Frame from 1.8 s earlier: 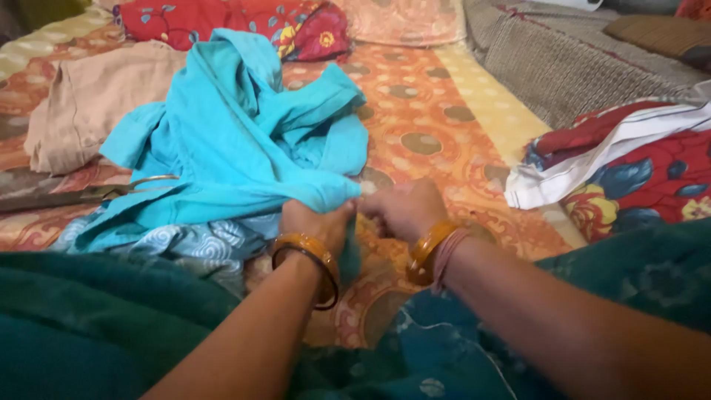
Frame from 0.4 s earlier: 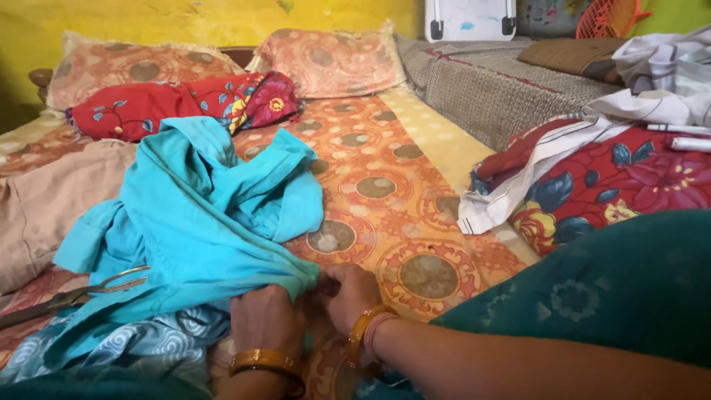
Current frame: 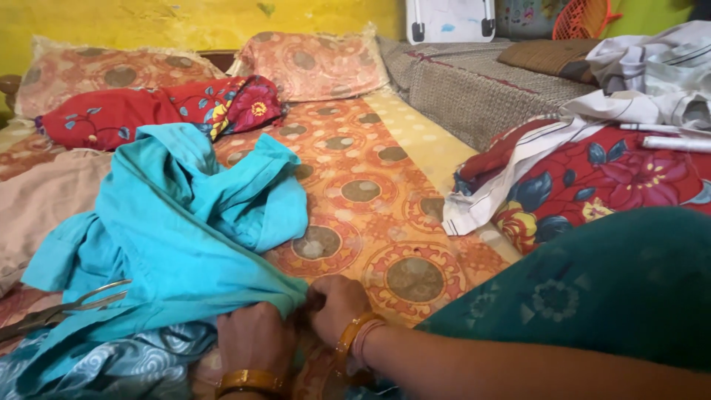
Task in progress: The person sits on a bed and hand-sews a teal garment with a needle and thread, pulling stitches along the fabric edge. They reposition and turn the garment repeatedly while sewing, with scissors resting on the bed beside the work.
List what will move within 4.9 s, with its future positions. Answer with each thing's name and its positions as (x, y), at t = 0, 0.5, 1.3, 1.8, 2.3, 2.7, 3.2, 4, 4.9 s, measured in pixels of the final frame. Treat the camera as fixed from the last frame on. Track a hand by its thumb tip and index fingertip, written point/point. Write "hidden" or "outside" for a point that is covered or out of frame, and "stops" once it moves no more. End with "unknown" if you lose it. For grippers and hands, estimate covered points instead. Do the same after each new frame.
left hand: (288, 316)/(280, 320) (298, 287)/(289, 284) (298, 280)/(294, 281) (292, 280)/(290, 277) (289, 284)/(286, 286) (295, 292)/(272, 308) (245, 268)/(204, 303) (237, 265)/(204, 302) (216, 265)/(183, 310)
right hand: (310, 310)/(310, 305) (310, 280)/(317, 280) (310, 266)/(301, 279) (301, 265)/(294, 279) (306, 257)/(298, 278) (298, 291)/(302, 289) (354, 248)/(351, 254) (302, 307)/(303, 294) (316, 252)/(318, 257)

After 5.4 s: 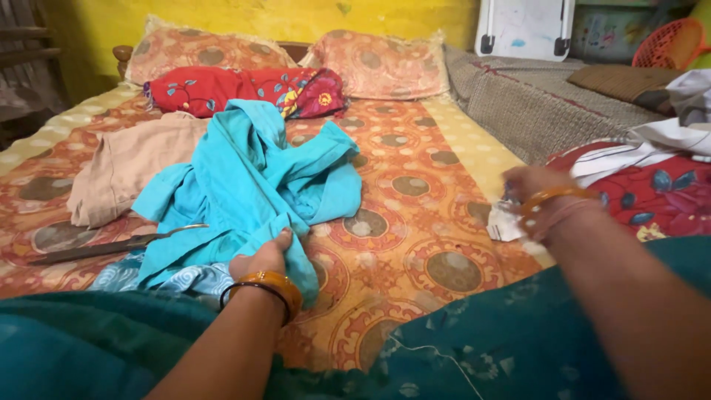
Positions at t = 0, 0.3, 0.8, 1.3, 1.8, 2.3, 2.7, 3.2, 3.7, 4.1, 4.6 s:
left hand: (286, 233)/(251, 262) (289, 236)/(257, 264) (305, 244)/(267, 264) (315, 202)/(290, 222) (317, 211)/(303, 231) (330, 215)/(305, 238) (334, 217)/(320, 238) (347, 224)/(305, 231) (352, 226)/(313, 233) (352, 224)/(317, 234) (355, 223)/(322, 236)
right hand: (509, 171)/(506, 181) (608, 108)/(605, 115) outside (571, 108)/(567, 109) (500, 189)/(492, 195) (614, 339)/(585, 327) (494, 193)/(490, 196) (375, 217)/(380, 213) (369, 214)/(373, 211) (369, 215)/(373, 215) (366, 218)/(366, 216)

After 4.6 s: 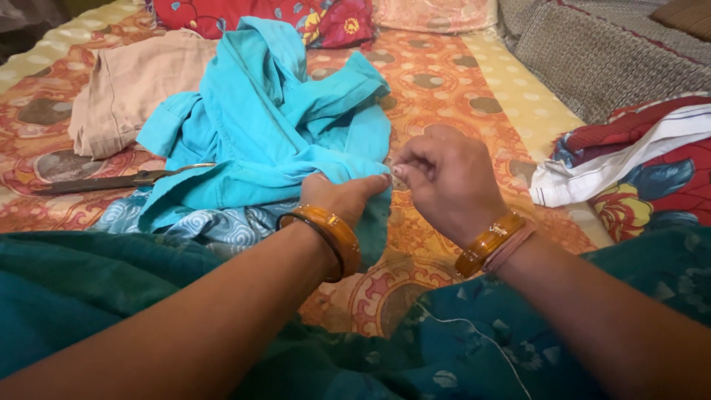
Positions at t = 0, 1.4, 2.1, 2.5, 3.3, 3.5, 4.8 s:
sewing needle with thread: (394, 172) (388, 167) (382, 187) (388, 179) hidden hidden hidden
left hand: (386, 175)/(343, 186) (384, 176)/(352, 181) (385, 193)/(366, 191) (384, 191)/(364, 193) (393, 181)/(378, 191) (393, 183)/(379, 194) (370, 188)/(337, 199)
right hand: (401, 169)/(402, 166) (390, 173)/(397, 178) (382, 189)/(391, 193) (399, 185)/(398, 183) (410, 177)/(397, 184) (421, 176)/(406, 183) (471, 122)/(479, 134)

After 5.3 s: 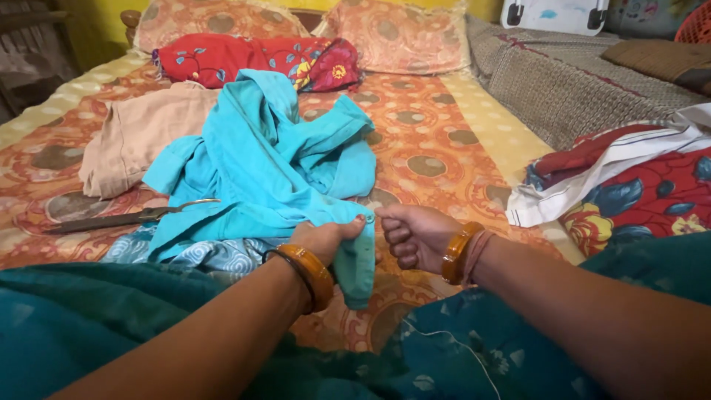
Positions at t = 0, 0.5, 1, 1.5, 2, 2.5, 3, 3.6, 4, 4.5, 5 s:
teal shirt: (263, 172) (266, 173) (264, 175) (258, 169) (268, 159) (261, 163) (261, 162) (267, 159) (257, 161) (267, 161) (269, 157)
left hand: (359, 217)/(355, 233) (366, 222)/(367, 228) (369, 227)/(374, 233) (372, 215)/(372, 236) (371, 241)/(352, 266) (337, 229)/(287, 239) (334, 224)/(296, 235) (339, 220)/(335, 247) (337, 222)/(335, 253) (339, 219)/(342, 239) (344, 226)/(345, 250)
right hand: (378, 207)/(402, 223) (384, 208)/(402, 229) (390, 217)/(408, 234) (384, 226)/(401, 233) (407, 227)/(419, 241) (451, 203)/(446, 217) (478, 219)/(477, 223) (404, 217)/(397, 227) (386, 224)/(376, 232) (386, 233)/(376, 238) (383, 232)/(375, 237)

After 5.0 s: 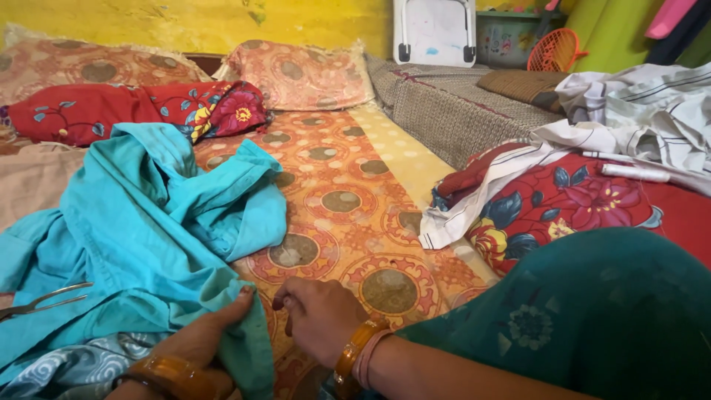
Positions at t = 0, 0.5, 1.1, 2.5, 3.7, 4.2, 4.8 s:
teal shirt: (142, 233) (141, 232) (146, 239) (140, 250) (144, 255) (141, 258) (144, 253)
sewing needle with thread: hidden hidden (283, 278) (268, 272) (265, 275) stops
left hand: (249, 295)/(252, 324) (252, 296)/(273, 309) (252, 280)/(257, 303) (257, 278)/(272, 283) (250, 275)/(273, 273) (247, 266)/(266, 267) (254, 267)/(204, 300)
right hand: (286, 300)/(279, 306) (292, 292)/(300, 280) (293, 283)/(296, 281) (282, 283)/(280, 282) (272, 276)/(270, 270) (275, 271)/(264, 271) (264, 272)/(268, 270)

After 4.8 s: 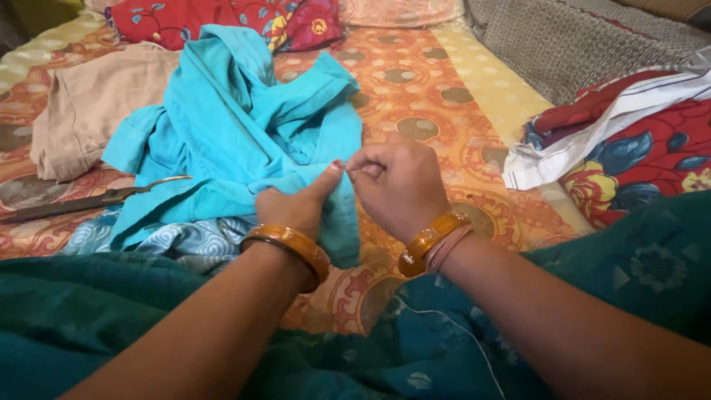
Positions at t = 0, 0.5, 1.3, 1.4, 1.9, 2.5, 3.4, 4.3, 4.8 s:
teal shirt: (235, 138) (239, 141) (232, 140) (226, 137) (242, 124) (239, 123) (239, 126) (235, 129) (231, 135)
sewing needle with thread: (344, 167) (341, 168) (353, 160) (353, 161) hidden hidden (364, 192) (448, 54) hidden
left hand: (337, 164)/(285, 194) (331, 164)/(294, 198) (339, 158)/(350, 165) (342, 163)/(349, 171) (349, 177)/(358, 189) (340, 188)/(339, 206) (349, 199)/(327, 221) (347, 209)/(314, 221) (340, 200)/(300, 213)
right hand: (349, 167)/(352, 167) (349, 170)/(351, 168) (365, 167)/(360, 163) (365, 171)/(359, 164) (359, 208)/(340, 185) (369, 208)/(357, 180) (370, 194)/(376, 190) outside (429, 127)/(432, 126)

